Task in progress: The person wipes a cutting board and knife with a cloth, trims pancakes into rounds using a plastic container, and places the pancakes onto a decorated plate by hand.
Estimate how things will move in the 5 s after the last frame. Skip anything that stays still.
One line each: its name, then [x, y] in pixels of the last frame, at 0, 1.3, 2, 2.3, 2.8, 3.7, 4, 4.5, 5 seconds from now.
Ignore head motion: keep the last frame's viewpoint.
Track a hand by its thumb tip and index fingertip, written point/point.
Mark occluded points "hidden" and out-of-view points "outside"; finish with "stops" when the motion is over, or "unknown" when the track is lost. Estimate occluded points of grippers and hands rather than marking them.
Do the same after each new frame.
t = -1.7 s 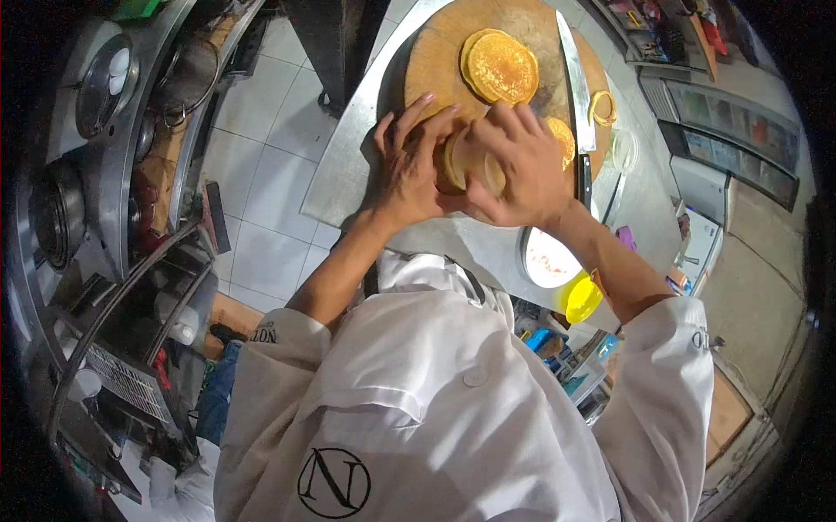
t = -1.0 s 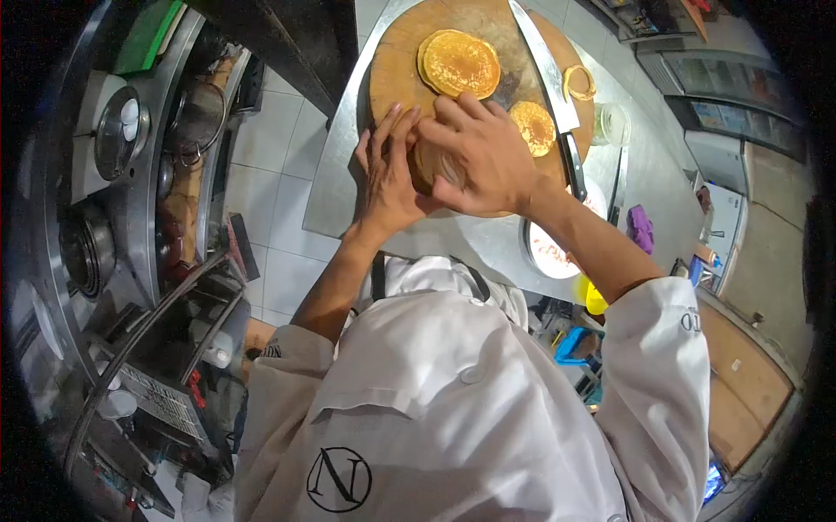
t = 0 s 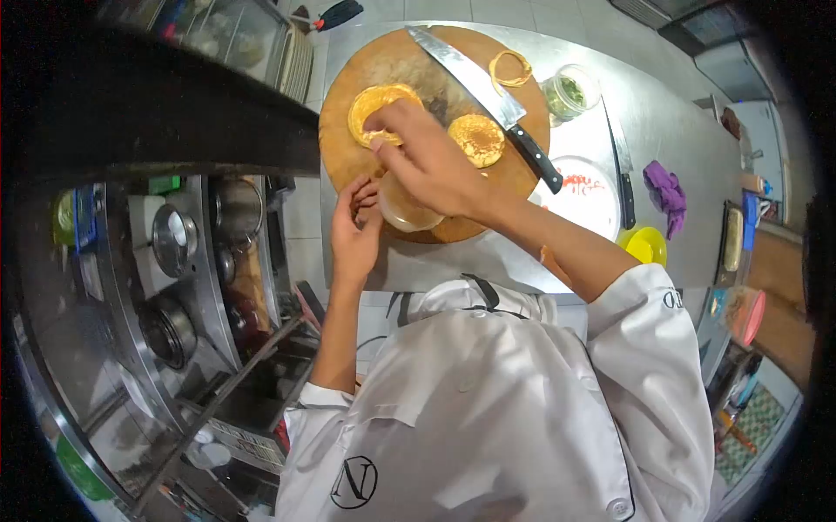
clear plastic container: [410, 205] [448, 193] [455, 176] [450, 177] [450, 180] [454, 177] [454, 177] [454, 177] [420, 178]
ring of pancake trimming: hidden [468, 183] [468, 183] [450, 183] [449, 183] [443, 187] [443, 185] [440, 159] [393, 128]
left hand: [378, 199]/[362, 170] [439, 161]/[428, 163] [432, 137]/[420, 139] [426, 135]/[414, 140] [427, 137]/[414, 145] [429, 135]/[415, 142] [429, 135]/[414, 143] [428, 136]/[414, 145] [384, 133]/[385, 120]
right hand: [381, 152]/[378, 132] [488, 194]/[487, 179] [499, 200]/[495, 185] [465, 230]/[450, 208] [462, 238]/[444, 214] [465, 236]/[446, 213] [461, 229]/[450, 208] [472, 191]/[466, 170] [411, 120]/[402, 96]

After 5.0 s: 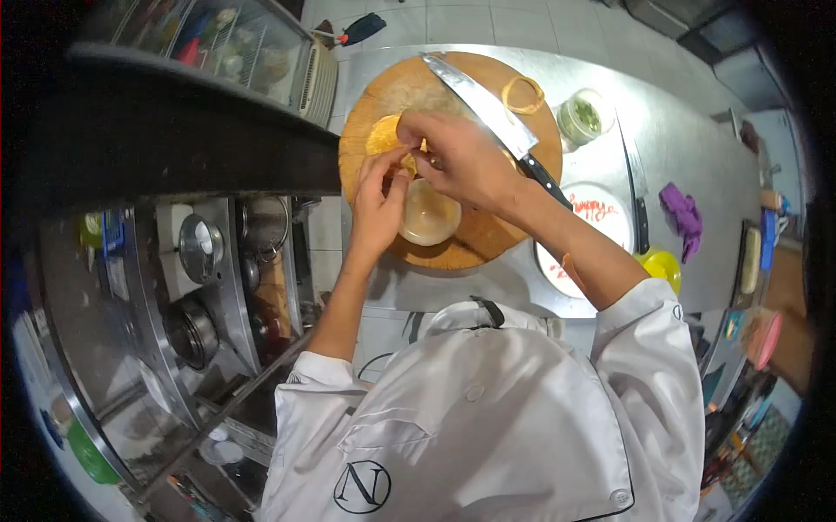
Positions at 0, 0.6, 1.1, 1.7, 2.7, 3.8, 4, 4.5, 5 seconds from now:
clear plastic container: [428, 213] [414, 219] [426, 211] [426, 211] [426, 211] [356, 242] [369, 242] [423, 232] [523, 240]
golden pancake: [428, 214] [428, 214] [428, 214] [428, 214] [428, 214] [432, 225] [459, 193] [487, 169] [487, 169]
golden pancake: [389, 137] [389, 137] [389, 137] [389, 137] [389, 137] [389, 137] [389, 137] [389, 137] [408, 141]
ring of pancake trimming: [408, 159] [372, 238] [445, 269] [535, 219] [490, 112] stops
left hand: [397, 165]/[399, 152] [335, 232]/[346, 235] [438, 295]/[436, 292] [424, 266]/[418, 264] [429, 255]/[390, 223] [366, 245]/[323, 217] [380, 250]/[336, 219] [447, 251]/[386, 194] [404, 143]/[373, 124]
right hand: [421, 156]/[411, 133] [411, 241]/[389, 197] [484, 259]/[465, 228] [516, 237]/[510, 231] [487, 209]/[487, 202] [434, 230]/[438, 196] [454, 200]/[460, 169] [434, 266]/[425, 188] [511, 260]/[536, 197]

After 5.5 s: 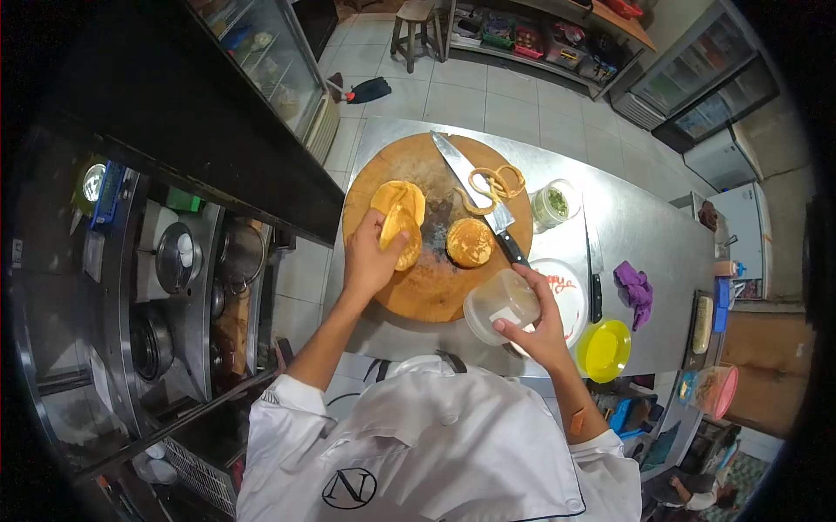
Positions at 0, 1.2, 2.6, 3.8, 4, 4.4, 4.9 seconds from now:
clear plastic container: [502, 307] [409, 292] [426, 289] [407, 292] stops
golden pancake: [401, 239] [395, 292] [434, 289] [400, 291] stops
left hand: [405, 235]/[389, 223] [387, 301]/[380, 284] [404, 312]/[392, 286] [402, 316]/[385, 291] stops
right hand: [492, 321]/[516, 265] [406, 315]/[399, 257] [440, 312]/[421, 256] [408, 314]/[394, 292] [406, 312]/[393, 292] [415, 309]/[395, 291] [406, 309]/[389, 290]

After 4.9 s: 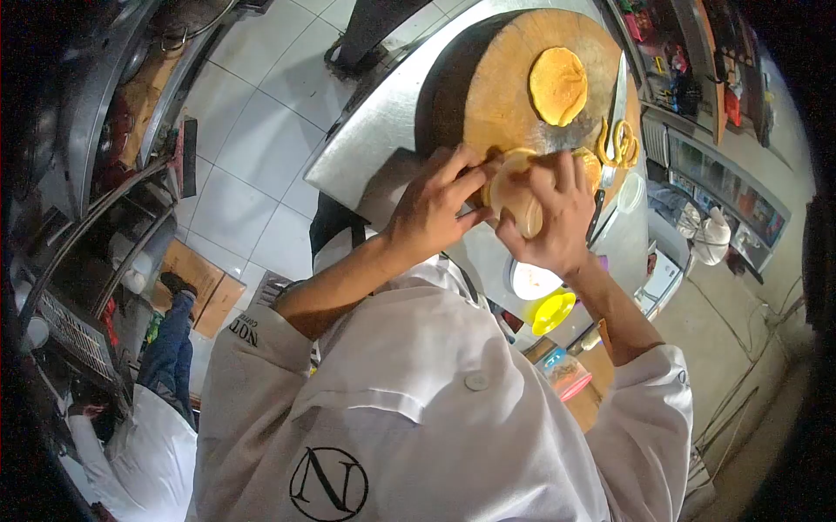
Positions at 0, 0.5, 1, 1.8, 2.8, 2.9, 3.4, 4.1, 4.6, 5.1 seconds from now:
clear plastic container: [516, 196] [515, 194] [516, 196] [519, 196] [548, 207] stops
ring of pancake trimming: hidden hidden hidden hidden [525, 241] [525, 241] [535, 228] [546, 213] [547, 214] [566, 227]
left hand: [483, 211]/[492, 169] [482, 215]/[494, 165] [477, 209]/[487, 170] [473, 226]/[476, 204] [520, 232]/[519, 209] [587, 222]/[594, 194] [612, 216]/[626, 177] unknown
right hand: [511, 217]/[514, 185] [509, 220]/[512, 184] [507, 223]/[513, 180] [507, 221]/[517, 176] [599, 229]/[613, 204] [554, 243]/[570, 222] [506, 217]/[564, 210] [510, 234]/[557, 208] [517, 238]/[558, 212] [545, 253]/[584, 216]

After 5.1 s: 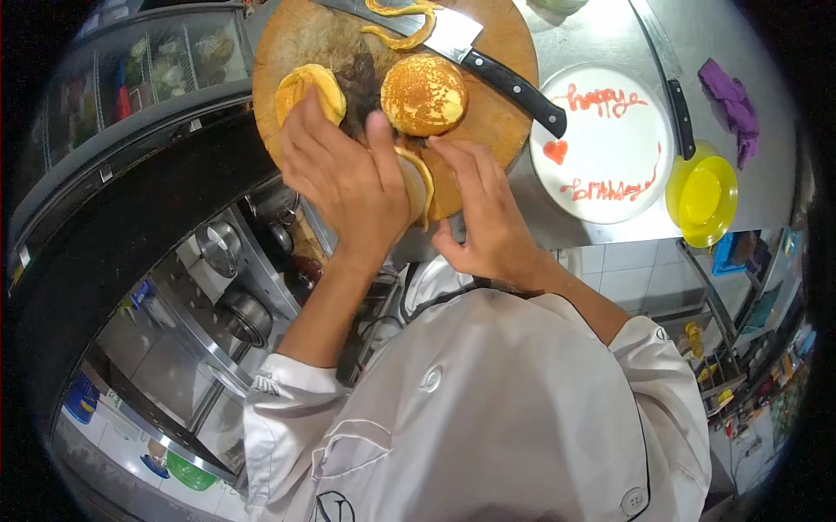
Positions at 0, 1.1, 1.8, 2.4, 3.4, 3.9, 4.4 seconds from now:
clear plastic container: [402, 187] [404, 189] [384, 192] [359, 187] [320, 219] [358, 203] [439, 215]
golden pancake: [415, 183] [415, 183] [415, 183] hidden [389, 185] [397, 95] [397, 95]
ring of pancake trimming: [427, 180] [400, 158] [465, 115] [386, 4] outside stops
left hand: [397, 124]/[338, 85] [443, 212]/[397, 87] [427, 238]/[358, 100] [403, 223]/[318, 116] [308, 244]/[270, 221] [345, 243]/[279, 191] [303, 97]/[278, 85]
right hand: [449, 219]/[440, 138] [434, 181]/[428, 155] [484, 109]/[447, 82] outside [375, 188]/[374, 166] [364, 267]/[293, 212] [413, 302]/[388, 172]

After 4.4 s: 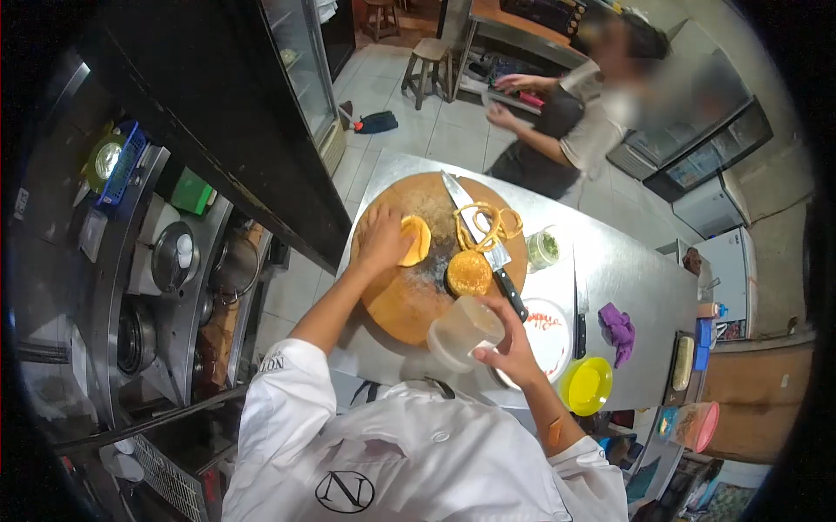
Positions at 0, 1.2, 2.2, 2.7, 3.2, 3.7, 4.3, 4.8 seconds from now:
clear plastic container: [465, 333] [403, 302] [396, 306] stops
pale yellow pancake: [410, 240] [400, 300] stops
left hand: [411, 233]/[402, 214] [383, 309]/[381, 284] [383, 321]/[376, 290] [398, 325]/[382, 288] [400, 327]/[384, 291] [397, 328]/[384, 294] stops
right hand: [471, 351]/[479, 292] [405, 319]/[402, 264] [405, 322]/[386, 282] [403, 316]/[390, 283] [403, 319]/[389, 290] [402, 316]/[388, 284] [400, 319]/[384, 291] [399, 319]/[382, 290]

